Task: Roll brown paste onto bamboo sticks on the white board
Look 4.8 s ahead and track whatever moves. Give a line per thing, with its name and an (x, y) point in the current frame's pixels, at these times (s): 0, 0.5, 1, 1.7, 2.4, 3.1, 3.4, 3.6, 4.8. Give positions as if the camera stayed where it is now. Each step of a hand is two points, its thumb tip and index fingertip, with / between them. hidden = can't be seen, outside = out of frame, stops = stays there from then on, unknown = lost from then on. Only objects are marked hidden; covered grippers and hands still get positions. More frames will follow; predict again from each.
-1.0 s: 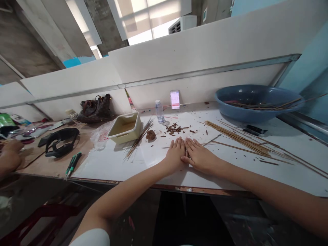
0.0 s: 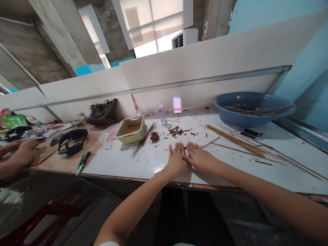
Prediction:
left hand: (188, 155)/(183, 144) (185, 151)/(180, 142) (185, 152)/(179, 143) (184, 154)/(180, 143) (184, 157)/(179, 147) (187, 156)/(184, 144) (193, 163)/(187, 148) (190, 157)/(184, 143) (188, 158)/(182, 147)
right hand: (182, 157)/(185, 146) (182, 154)/(185, 144) (183, 156)/(184, 145) (182, 155)/(184, 144) (183, 161)/(185, 147) (184, 156)/(183, 147) (185, 160)/(184, 148) (184, 154)/(183, 144) (187, 163)/(185, 149)

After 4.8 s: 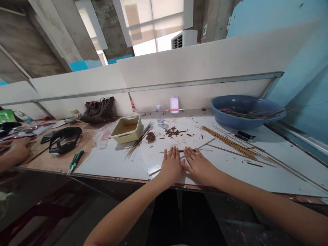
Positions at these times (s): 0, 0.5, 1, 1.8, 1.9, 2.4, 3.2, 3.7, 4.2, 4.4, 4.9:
left hand: (183, 158)/(177, 147) (182, 157)/(177, 145) (185, 159)/(181, 146) (181, 150)/(177, 139) (183, 154)/(180, 142) (184, 156)/(181, 144) (183, 155)/(178, 144) (183, 155)/(178, 146) (181, 157)/(178, 146) (181, 155)/(178, 142) (182, 161)/(181, 147)
right hand: (181, 163)/(180, 149) (181, 160)/(181, 148) (180, 158)/(181, 147) (179, 151)/(179, 140) (179, 153)/(179, 142) (177, 155)/(180, 144) (176, 157)/(180, 144) (177, 158)/(181, 147) (177, 159)/(180, 147) (178, 158)/(179, 142) (176, 161)/(179, 148)

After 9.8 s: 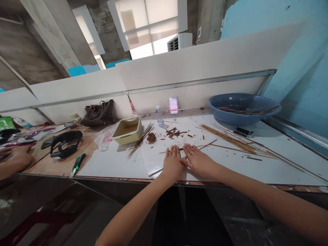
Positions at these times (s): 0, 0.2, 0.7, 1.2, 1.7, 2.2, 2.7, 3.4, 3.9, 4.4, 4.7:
bamboo stick coated with brown paste: (181, 149) (181, 146) (180, 146) (180, 146) (180, 146) (182, 147) (186, 142) (186, 139) stops
left hand: (184, 156)/(178, 146) (182, 151)/(176, 142) (179, 151)/(175, 143) (180, 151)/(175, 142) (179, 150)/(175, 141) (177, 138)/(179, 132) (184, 144)/(183, 143) (182, 141)/(182, 142) (182, 140)/(182, 142) stops
right hand: (181, 160)/(181, 147) (180, 155)/(180, 144) (180, 156)/(180, 145) (180, 156)/(181, 143) (180, 155)/(179, 143) (187, 146)/(185, 146) (189, 141)/(186, 142) (191, 140)/(188, 139) (192, 139)/(188, 137) (193, 138)/(188, 135) (193, 139)/(189, 138)

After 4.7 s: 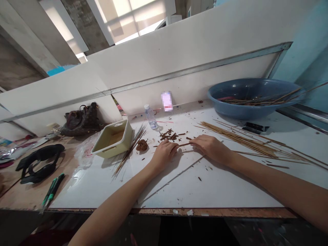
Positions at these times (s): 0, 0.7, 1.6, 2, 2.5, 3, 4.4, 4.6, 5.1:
bamboo stick coated with brown paste: (184, 144) (184, 143) (184, 140) (183, 139) (184, 137) (184, 138) (184, 139) stops
left hand: (177, 146)/(179, 148) (177, 146)/(177, 149) (173, 145)/(173, 145) (170, 143)/(170, 138) (172, 141)/(170, 140) (170, 141)/(169, 141) (171, 142)/(171, 140) (170, 141)/(171, 142) (171, 144)/(171, 145)
right hand: (193, 146)/(188, 145) (192, 146)/(187, 142) (196, 140)/(191, 140) (198, 137)/(194, 139) (200, 136)/(195, 137) (199, 136)/(195, 137) (199, 138)/(195, 140) stops

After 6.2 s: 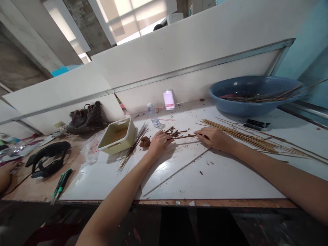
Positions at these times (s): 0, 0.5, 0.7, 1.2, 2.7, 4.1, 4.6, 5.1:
left hand: (173, 140)/(173, 140) (173, 139)/(174, 138) (173, 139)/(174, 139) (175, 140)/(175, 139) (176, 140)/(177, 141) (181, 144)/(181, 143) stops
right hand: (197, 137)/(192, 135) (197, 136)/(192, 136) (195, 138)/(191, 132) (194, 140)/(189, 132) (192, 143)/(185, 137) (189, 144)/(184, 140) (190, 143)/(186, 143) (190, 143)/(187, 142)

